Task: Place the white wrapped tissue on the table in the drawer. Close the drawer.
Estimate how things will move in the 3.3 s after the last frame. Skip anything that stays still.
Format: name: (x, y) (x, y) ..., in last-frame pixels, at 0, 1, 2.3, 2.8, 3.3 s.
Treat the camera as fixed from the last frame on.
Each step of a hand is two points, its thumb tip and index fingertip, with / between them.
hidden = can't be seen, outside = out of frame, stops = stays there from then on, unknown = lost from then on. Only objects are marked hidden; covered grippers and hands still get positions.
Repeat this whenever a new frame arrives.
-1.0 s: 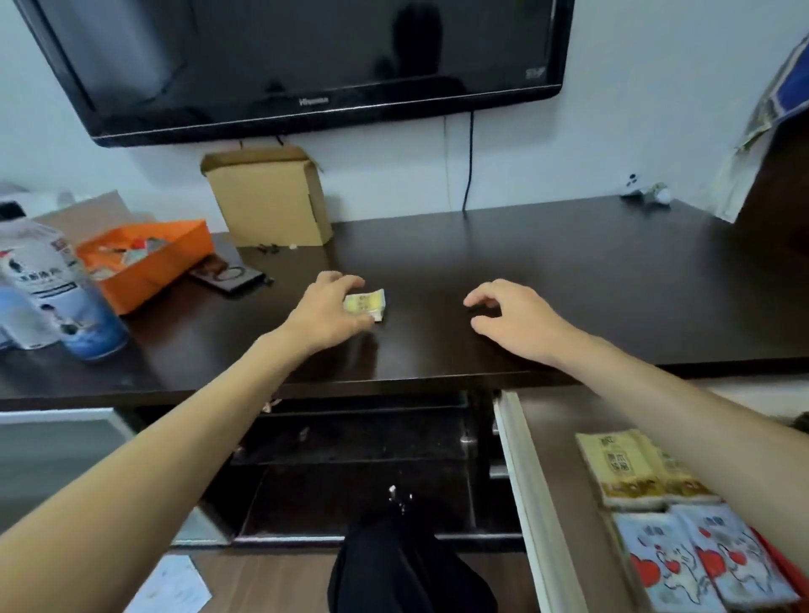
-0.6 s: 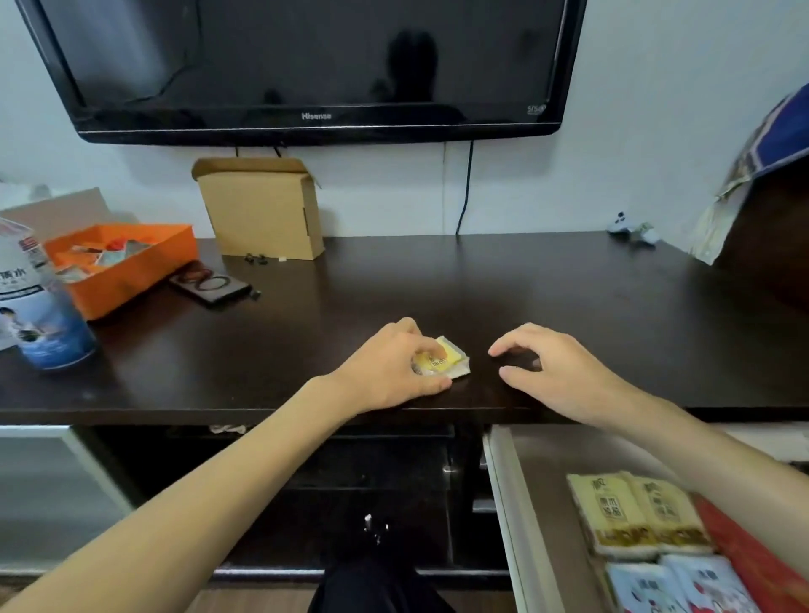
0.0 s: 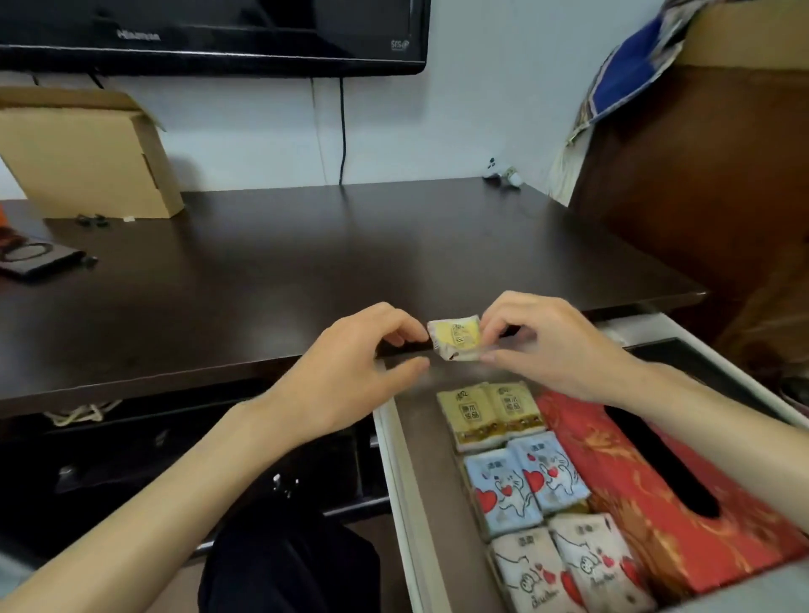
small white and yellow wrapped tissue pack: (456, 337) (521, 409) hidden hidden hidden
dark drawer with silver edge: (594, 474) (594, 474) (569, 407) (548, 396) (523, 363)
left hand: (427, 361)/(429, 340) outside (461, 498)/(458, 444) (472, 521)/(406, 454) (447, 433)/(387, 387)
right hand: (480, 357)/(487, 355) (559, 421)/(550, 415) (646, 432)/(730, 380) (642, 394)/(712, 381) (599, 355)/(656, 347)

